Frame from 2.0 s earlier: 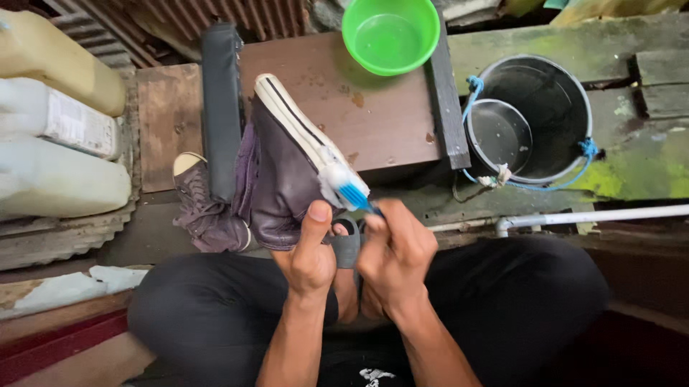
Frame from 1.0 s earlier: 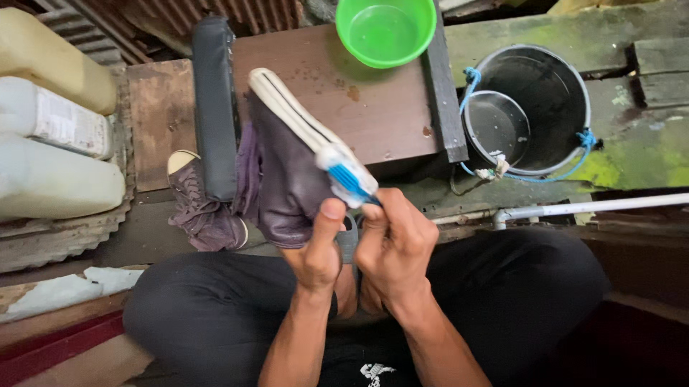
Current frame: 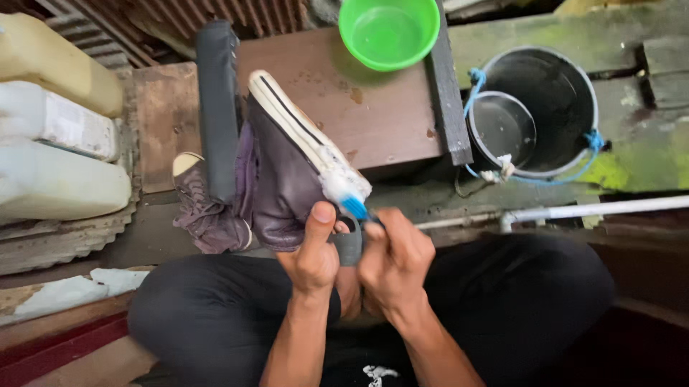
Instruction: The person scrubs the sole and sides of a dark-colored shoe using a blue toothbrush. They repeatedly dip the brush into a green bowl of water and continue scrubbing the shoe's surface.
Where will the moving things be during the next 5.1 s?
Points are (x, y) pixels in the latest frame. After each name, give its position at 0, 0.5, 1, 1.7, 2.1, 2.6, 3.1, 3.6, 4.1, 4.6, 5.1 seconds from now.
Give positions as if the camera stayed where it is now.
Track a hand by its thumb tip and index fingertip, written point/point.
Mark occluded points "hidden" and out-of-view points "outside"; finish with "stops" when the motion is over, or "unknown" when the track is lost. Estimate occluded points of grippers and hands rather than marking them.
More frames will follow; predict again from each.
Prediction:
dark purple high-top sneaker: (287, 172) (279, 176) (268, 173) (271, 172) (274, 172) (283, 175) (291, 179) (288, 179) (300, 175) stops
blue toothbrush: (367, 216) (360, 212) (362, 222) (357, 216) (361, 217) (385, 215) (411, 214) (406, 219) (383, 232) (392, 216) (394, 225)
left hand: (328, 202)/(310, 188) (322, 212)/(308, 200) (294, 208)/(250, 177) (287, 207)/(248, 174) (301, 208)/(258, 175) (319, 211)/(296, 185) (330, 223)/(315, 208) (327, 224)/(302, 190) (344, 216)/(337, 216) (356, 217)/(352, 222) (347, 215)/(343, 214)
right hand: (375, 220)/(364, 226) (377, 222)/(366, 228) (367, 226)/(359, 229) (358, 219)/(350, 227) (362, 222)/(350, 230) (387, 221)/(380, 231) (415, 226)/(412, 234) (410, 234)/(402, 239) (386, 234)/(381, 245) (401, 225)/(388, 240) (397, 228)/(384, 242)

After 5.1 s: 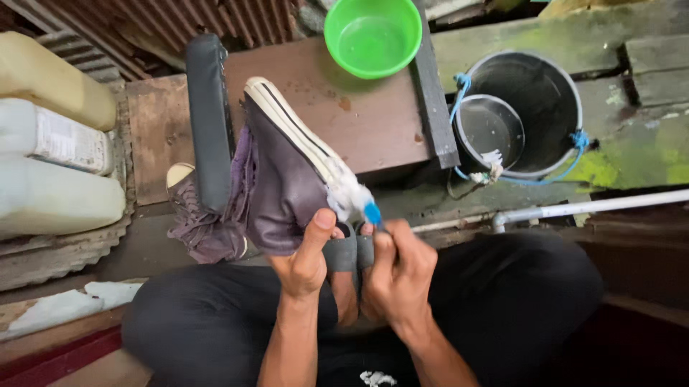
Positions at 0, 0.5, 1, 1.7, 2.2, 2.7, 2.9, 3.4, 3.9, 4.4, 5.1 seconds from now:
dark purple high-top sneaker: (287, 174) (281, 182) (254, 241) (261, 245) (260, 239) (256, 242) (250, 243) (248, 241) (239, 252) (247, 249) (239, 246)
blue toothbrush: (378, 223) (365, 217) (378, 243) (357, 240) (355, 260) (359, 259) (353, 271) (355, 261) (376, 247) (378, 243) (411, 203)
left hand: (331, 213)/(327, 212) (318, 210)/(292, 183) (312, 262)/(295, 218) (293, 246)/(295, 226) (289, 240)/(297, 223) (283, 242)/(290, 226) (278, 242)/(289, 229) (276, 245)/(290, 241) (277, 258)/(283, 258) (282, 258)/(283, 251) (267, 248)/(276, 240)
right hand: (380, 225)/(368, 239) (374, 228)/(368, 237) (377, 256)/(366, 257) (366, 256)/(368, 266) (367, 257)/(372, 269) (365, 256)/(374, 266) (362, 263)/(375, 273) (363, 255)/(380, 271) (387, 247)/(391, 246) (376, 231)/(392, 232) (418, 201)/(417, 201)

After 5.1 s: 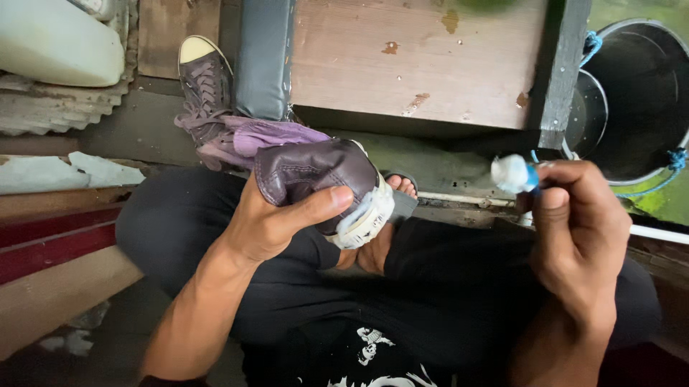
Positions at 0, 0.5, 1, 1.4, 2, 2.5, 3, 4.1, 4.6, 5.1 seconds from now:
dark purple high-top sneaker: (308, 175) (317, 170) (323, 173) (320, 178) (347, 191) (366, 189) (367, 173) (409, 141) (393, 126) (390, 128)
blue toothbrush: (532, 183) (464, 201) (468, 194) (528, 161) (606, 205) (477, 202) (490, 181) (542, 156) (505, 142) (512, 141)
left hand: (348, 190)/(357, 181) (351, 185)/(363, 179) (356, 186)/(364, 183) (361, 193)/(368, 194) (387, 220)/(401, 205) (403, 222)/(419, 198) (405, 210)/(405, 202) (460, 176)/(459, 174) (438, 160)/(445, 157) (428, 161)/(419, 166)
right hand: (552, 185)/(535, 181) (489, 201)/(468, 218) (490, 207)/(472, 212) (542, 203)/(545, 168) outside/(673, 173) (546, 142)/(535, 149) (541, 132)/(531, 141) (641, 72)/(588, 105) (572, 74)/(530, 113) (578, 76)/(548, 98)

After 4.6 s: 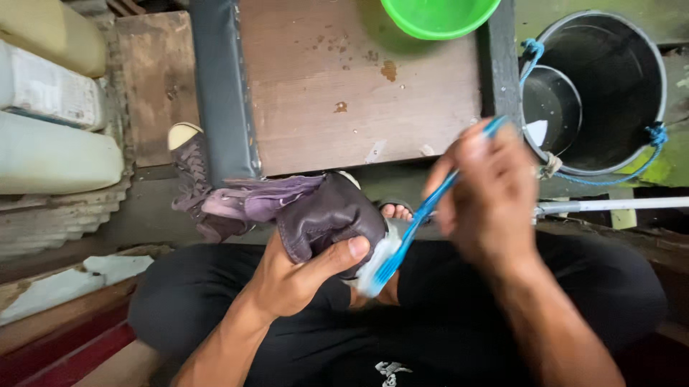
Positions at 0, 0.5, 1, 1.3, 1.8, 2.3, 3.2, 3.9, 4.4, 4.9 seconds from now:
blue toothbrush: (431, 202) (438, 199) (439, 198) (422, 215) (424, 215) (430, 213) (456, 195) (429, 212) (417, 215) (411, 221)
left hand: (366, 239)/(379, 228) (363, 237)/(359, 240) (361, 238)/(362, 231) (361, 236)/(359, 237) (360, 235)/(358, 233) (362, 236)/(359, 235) (360, 241)/(356, 239) (359, 238)/(350, 240) (361, 241)/(357, 237) (363, 242)/(357, 242)
right hand: (466, 139)/(449, 169) (474, 137)/(461, 154) (471, 139)/(464, 153) (463, 141)/(444, 181) (444, 169)/(448, 178) (468, 143)/(452, 181) (474, 146)/(450, 180) (480, 147)/(472, 158) (468, 148)/(457, 170) (449, 164)/(449, 179)

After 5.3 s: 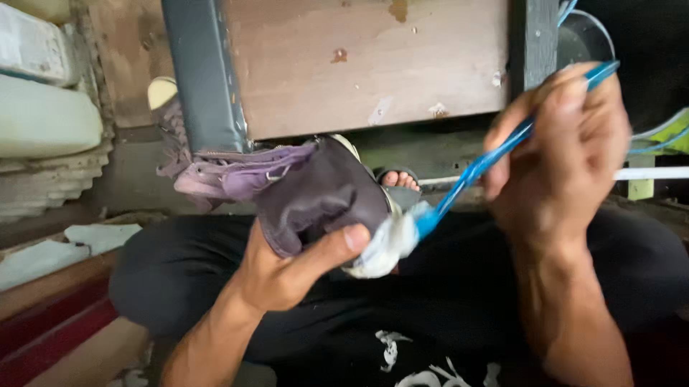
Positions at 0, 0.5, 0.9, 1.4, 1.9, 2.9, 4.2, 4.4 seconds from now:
dark purple high-top sneaker: (314, 192) (314, 195) (313, 193) (318, 193) (316, 193) (306, 205) (316, 197) (318, 195)
blue toothbrush: (500, 152) (504, 152) (430, 204) (438, 205) (442, 202) (481, 173) (493, 165) (429, 210)
right hand: (514, 108)/(492, 141) (510, 107)/(474, 164) (498, 143)/(506, 121) (498, 129)/(468, 165) (497, 127)/(475, 153) (514, 119)/(486, 154) (518, 112)/(485, 165) (498, 134)/(485, 154)

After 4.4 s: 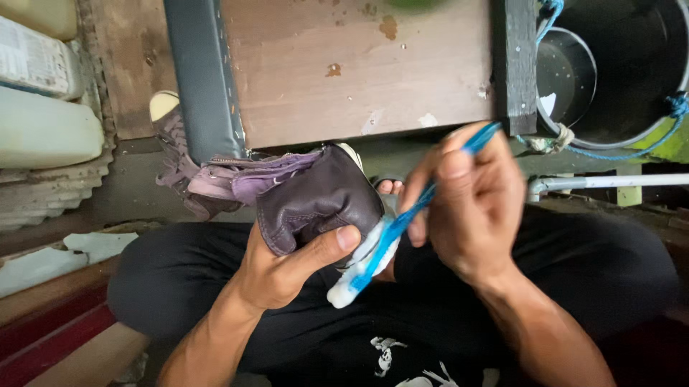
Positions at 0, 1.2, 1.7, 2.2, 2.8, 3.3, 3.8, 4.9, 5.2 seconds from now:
blue toothbrush: (416, 209) (474, 173) (496, 163) (474, 179) (491, 167) (481, 169) (443, 196) (474, 183) (472, 179)
left hand: (353, 230)/(355, 223) (350, 240)/(357, 222) (352, 236)/(347, 236) (353, 238)/(346, 236) (358, 236)/(349, 240) (355, 236)/(341, 240) (354, 241)/(347, 238) (355, 232)/(346, 236) (356, 233)/(354, 236)
right hand: (474, 137)/(465, 157) (501, 119)/(482, 142) (510, 128)/(484, 149) (491, 131)/(472, 143) (498, 125)/(476, 152) (487, 158)/(484, 124) (484, 134)/(486, 122) (505, 119)/(482, 150) (476, 136)/(454, 185)

